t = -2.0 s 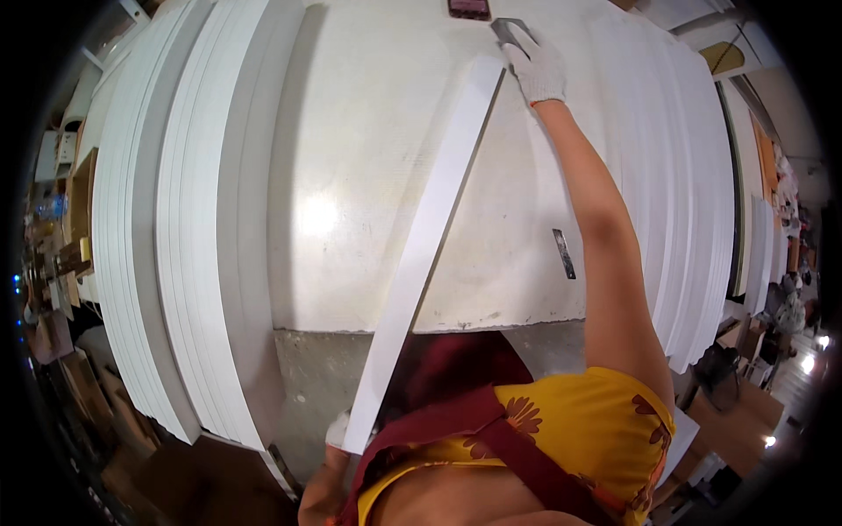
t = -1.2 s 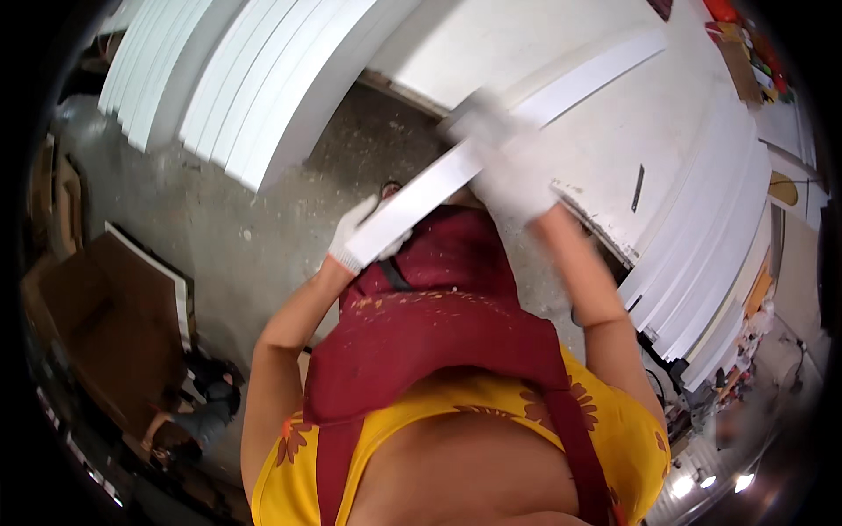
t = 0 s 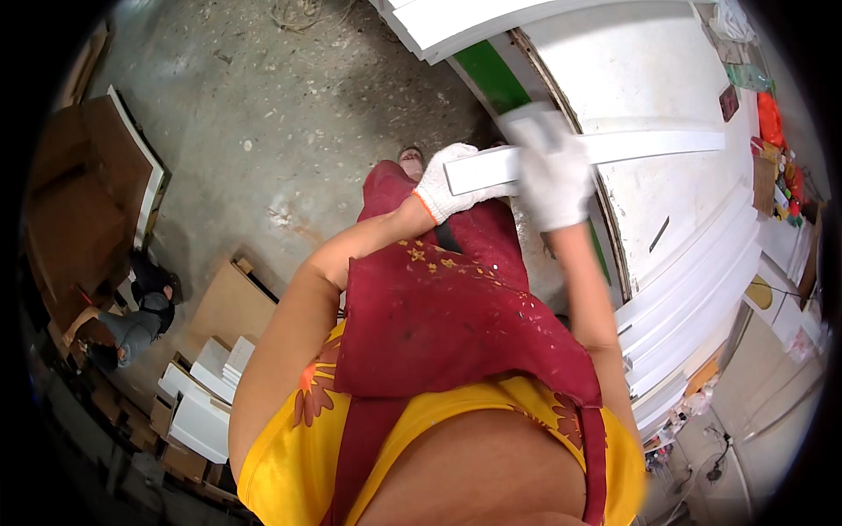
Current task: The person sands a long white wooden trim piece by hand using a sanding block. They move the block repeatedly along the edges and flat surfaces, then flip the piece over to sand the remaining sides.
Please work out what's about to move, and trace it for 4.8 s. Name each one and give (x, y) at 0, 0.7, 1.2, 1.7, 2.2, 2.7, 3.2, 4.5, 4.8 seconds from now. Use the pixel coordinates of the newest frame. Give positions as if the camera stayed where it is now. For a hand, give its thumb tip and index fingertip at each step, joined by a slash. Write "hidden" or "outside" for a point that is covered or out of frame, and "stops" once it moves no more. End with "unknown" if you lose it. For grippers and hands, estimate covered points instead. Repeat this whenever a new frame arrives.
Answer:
long white wooden trim piece: (610, 146) (627, 149) (635, 150) (624, 141) (627, 135) (627, 125) (623, 130) (540, 114) (575, 120)
gray sanding block: (529, 129) (597, 147) (602, 146) (496, 169) (490, 169) (523, 141) (546, 137) (635, 96) (697, 88)
left hand: (491, 193)/(507, 171) (499, 156)/(517, 156) (516, 164)/(532, 168) (516, 178)/(533, 167) (529, 174)/(540, 140) (499, 145)/(519, 154) (459, 185)/(495, 163) (354, 237)/(368, 223) (409, 232)/(423, 217)
right hand: (521, 157)/(513, 132) (575, 167)/(591, 139) (588, 169)/(589, 147) (505, 212)/(486, 196) (496, 213)/(483, 192) (519, 191)/(514, 159) (536, 183)/(534, 157) (624, 123)/(619, 92) (693, 93)/(697, 84)

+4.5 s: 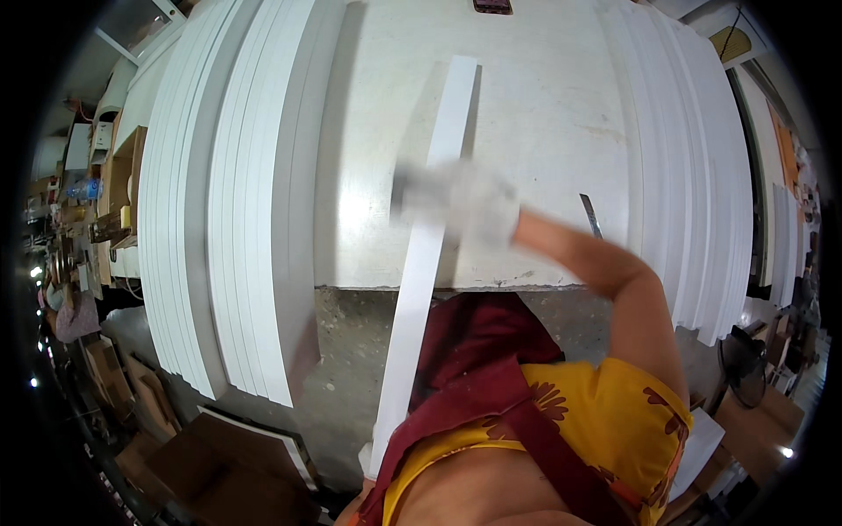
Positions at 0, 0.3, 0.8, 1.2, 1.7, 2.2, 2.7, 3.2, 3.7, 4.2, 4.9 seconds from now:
long white wooden trim piece: (425, 243) (428, 247) (434, 239) (445, 228) (445, 238) (433, 234) (440, 228) (437, 234) (423, 256) (427, 253) (430, 224)
gray sanding block: (416, 192) (461, 39) (425, 176) (488, 32) (454, 135) (421, 247) (485, 21) (394, 369) (365, 364) (416, 202) (492, 37)
left hand: (386, 451)/(395, 430) (380, 457)/(394, 431) (399, 433)/(404, 413) (400, 423)/(403, 409) (404, 426)/(396, 406) (399, 413)/(391, 392) (398, 405)/(389, 385) (399, 382)/(384, 342) (398, 389)/(391, 363) (379, 408)/(369, 387) (372, 422)/(369, 412)
right hand: (438, 223)/(403, 214) (464, 50)/(457, 34) (448, 194)/(418, 182) (497, 48)/(477, 36) (466, 167)/(442, 143) (443, 276)/(417, 268) (496, 36)/(492, 18) (414, 387)/(395, 383) (393, 369)/(371, 363) (420, 235)/(394, 209) (497, 51)/(489, 32)

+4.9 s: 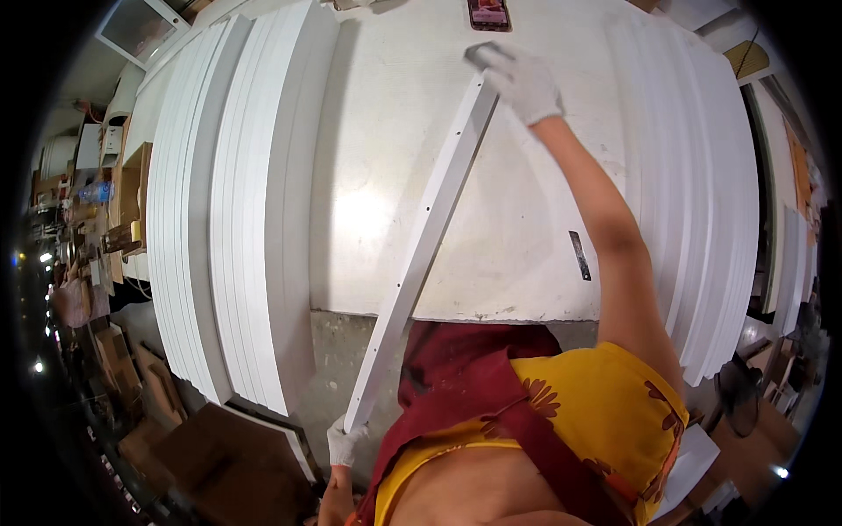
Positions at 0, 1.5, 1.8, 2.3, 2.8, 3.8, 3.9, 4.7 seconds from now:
long white wooden trim piece: (426, 243) (435, 233) (435, 230) (434, 237) (443, 267) (368, 395) (367, 395) (346, 413)
gray sanding block: (485, 58) (472, 133) (488, 67) (466, 73) (478, 57) (331, 478) (330, 431) (315, 462)
left hand: (365, 429)/(363, 419) (392, 395)/(377, 391) (401, 397)/(382, 385) (411, 397)/(393, 382) (362, 413)/(385, 403) (308, 448)/(333, 427) (317, 447)/(334, 422) (338, 447)/(326, 426)
right hand: (490, 73)/(483, 52) (483, 164)/(461, 139) (498, 87)/(487, 65) (489, 94)/(469, 79) (480, 75)/(470, 54) (364, 480)/(338, 492) (362, 438)/(337, 443) (348, 470)/(322, 478)

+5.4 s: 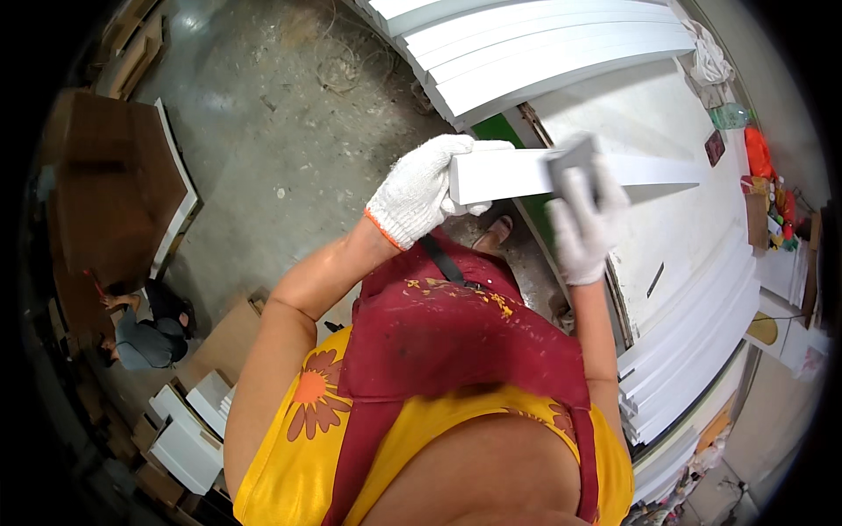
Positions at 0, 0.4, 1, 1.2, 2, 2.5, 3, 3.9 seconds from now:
long white wooden trim piece: (605, 171) (597, 182) (529, 182) (532, 183) (559, 189) (573, 185) (564, 188) (576, 207)
gray sanding block: (574, 168) (443, 194) (688, 182) (698, 189) (556, 187) (703, 182) (564, 195) (474, 201)
left hand: (462, 141)/(503, 153) (440, 205)/(454, 199) (328, 214)/(336, 228) (333, 203)/(349, 213) (415, 253)/(415, 242) (443, 234)/(432, 208) (431, 235)/(422, 209) (425, 205)/(453, 212)
right hand: (556, 202)/(569, 170) (441, 238)/(435, 216) (678, 186)/(687, 175) (694, 192)/(701, 188) (553, 212)/(548, 196) (697, 188)/(705, 179) (562, 216)/(561, 187) (463, 226)/(460, 208)

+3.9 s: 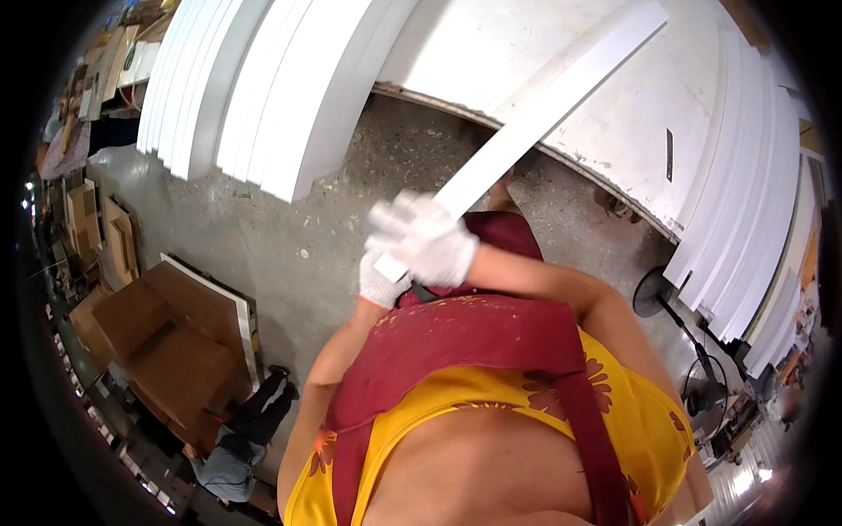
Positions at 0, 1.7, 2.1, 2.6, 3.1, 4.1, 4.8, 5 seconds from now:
long white wooden trim piece: (524, 129) (490, 160) (489, 151) (505, 139) (516, 125) (503, 109) (479, 111) (461, 98)
gray sanding block: (392, 226) (554, 106) (336, 323) (622, 55) (669, 43) (658, 13) (354, 275) (297, 342)
left hand: (374, 240)/(403, 227) (388, 221)/(425, 216) (366, 246)/(399, 238) (342, 313)/(367, 283) (403, 257)/(410, 223) (416, 192)/(437, 207) (431, 86)/(493, 116) (416, 52)/(507, 94)
right hand: (398, 256)/(381, 246) (546, 130)/(551, 99) (377, 337)/(352, 334) (609, 84)/(603, 54) (663, 53)/(670, 41) (651, 23)/(645, 2) (402, 298)/(368, 293) (363, 336)/(325, 358)

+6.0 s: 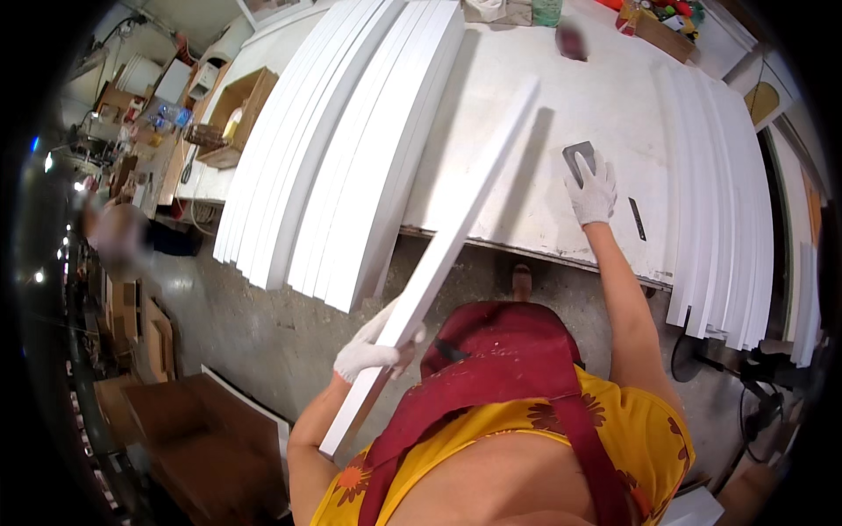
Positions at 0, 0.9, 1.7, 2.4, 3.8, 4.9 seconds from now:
long white wooden trim piece: (450, 237) (477, 113) (545, 69) (618, 112) (611, 163) hidden
left hand: (395, 359)/(416, 299) (416, 261)/(483, 201) (510, 251)/(509, 230) (491, 276)/(495, 247) (461, 239)/(445, 212) (325, 194)/(312, 172)
right hand: (568, 177)/(577, 155) (517, 87)/(475, 86) (551, 34)/(558, 29) (694, 38)/(673, 26) (724, 79)/(717, 75) (557, 203)/(546, 204)

